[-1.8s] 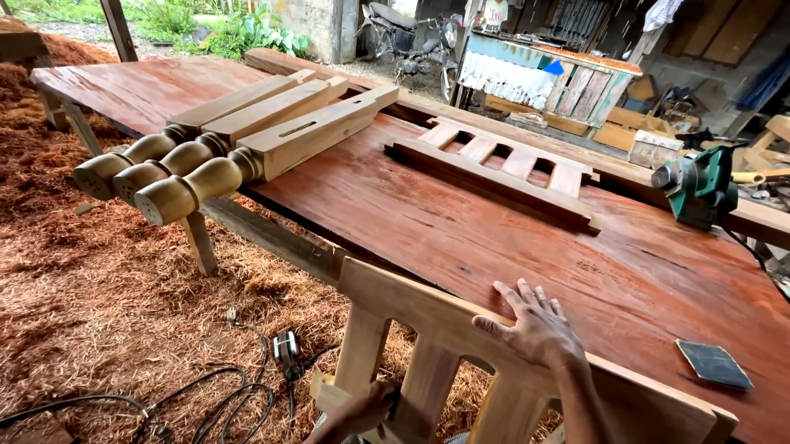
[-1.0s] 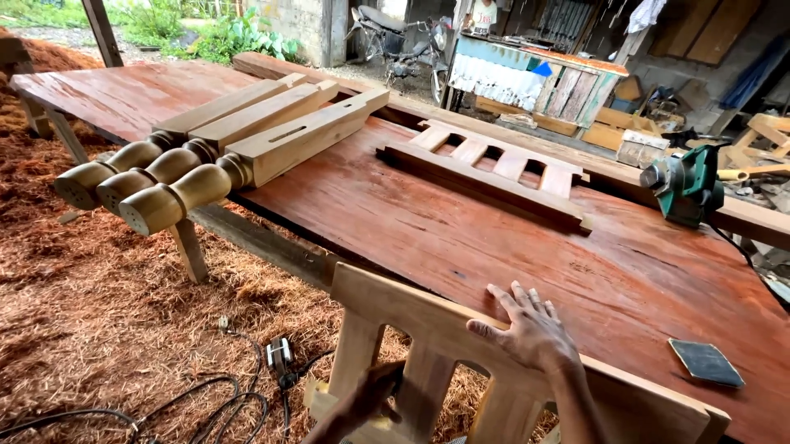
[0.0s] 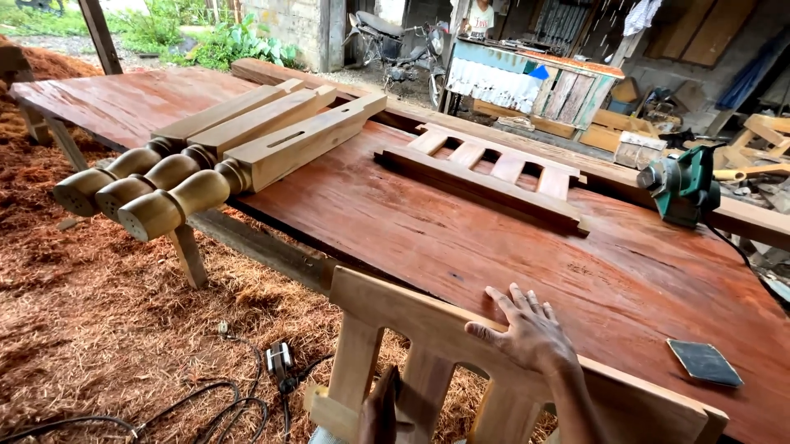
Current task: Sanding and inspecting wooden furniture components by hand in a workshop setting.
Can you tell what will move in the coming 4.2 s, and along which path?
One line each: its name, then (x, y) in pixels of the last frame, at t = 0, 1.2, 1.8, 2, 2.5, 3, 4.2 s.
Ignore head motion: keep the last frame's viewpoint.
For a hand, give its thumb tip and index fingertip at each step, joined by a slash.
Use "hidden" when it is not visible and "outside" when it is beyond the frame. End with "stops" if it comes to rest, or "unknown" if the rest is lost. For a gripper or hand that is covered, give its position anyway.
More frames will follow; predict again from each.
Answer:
large slatted wooden panel: (496, 375) (488, 375) (484, 366) (479, 370) (461, 378) (452, 372) (442, 378)
thin dark sanding block: (395, 385) (389, 398) (385, 410) (382, 417) (371, 420) (364, 413) (361, 413)
left hand: (392, 388)/(390, 369) (382, 402)/(386, 376) (385, 422)/(379, 389) (388, 427)/(379, 396) (375, 428)/(371, 402) (368, 407)/(368, 390) (364, 431)/(349, 393)
right hand: (469, 330)/(493, 287) (460, 328)/(485, 285) (469, 358)/(484, 310) (459, 351)/(483, 314) (428, 353)/(464, 342) (409, 332)/(448, 324) (407, 334)/(443, 302)

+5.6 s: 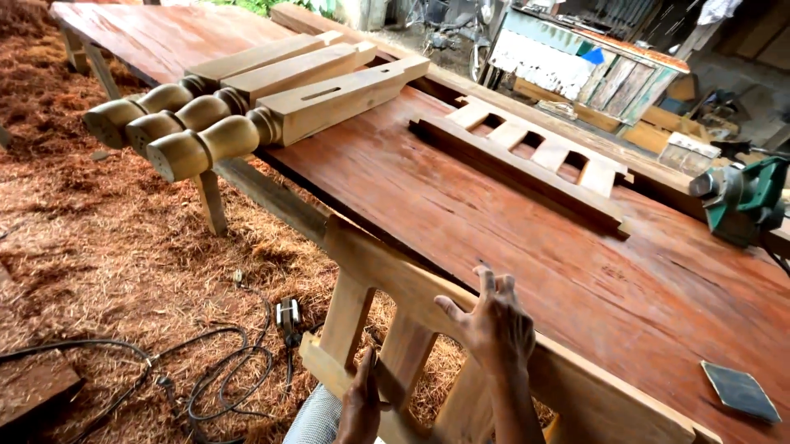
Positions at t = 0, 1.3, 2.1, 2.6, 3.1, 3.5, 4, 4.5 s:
thin dark sanding block: (372, 370) (372, 371) (377, 345) (377, 348) (387, 337) (386, 346) (373, 379) (362, 383)
left hand: (370, 374)/(367, 348) (367, 367)/(369, 347) (375, 352)/(377, 328) (375, 356)/(377, 337) (385, 343)/(382, 318) (386, 350)/(390, 329) (374, 391)/(366, 354) (369, 390)/(353, 359)
right hand: (435, 299)/(483, 265) (440, 297)/(488, 263) (438, 296)/(485, 265) (438, 296)/(483, 272) (443, 296)/(484, 273) (443, 292)/(485, 273) (441, 297)/(478, 279) (437, 301)/(474, 287)

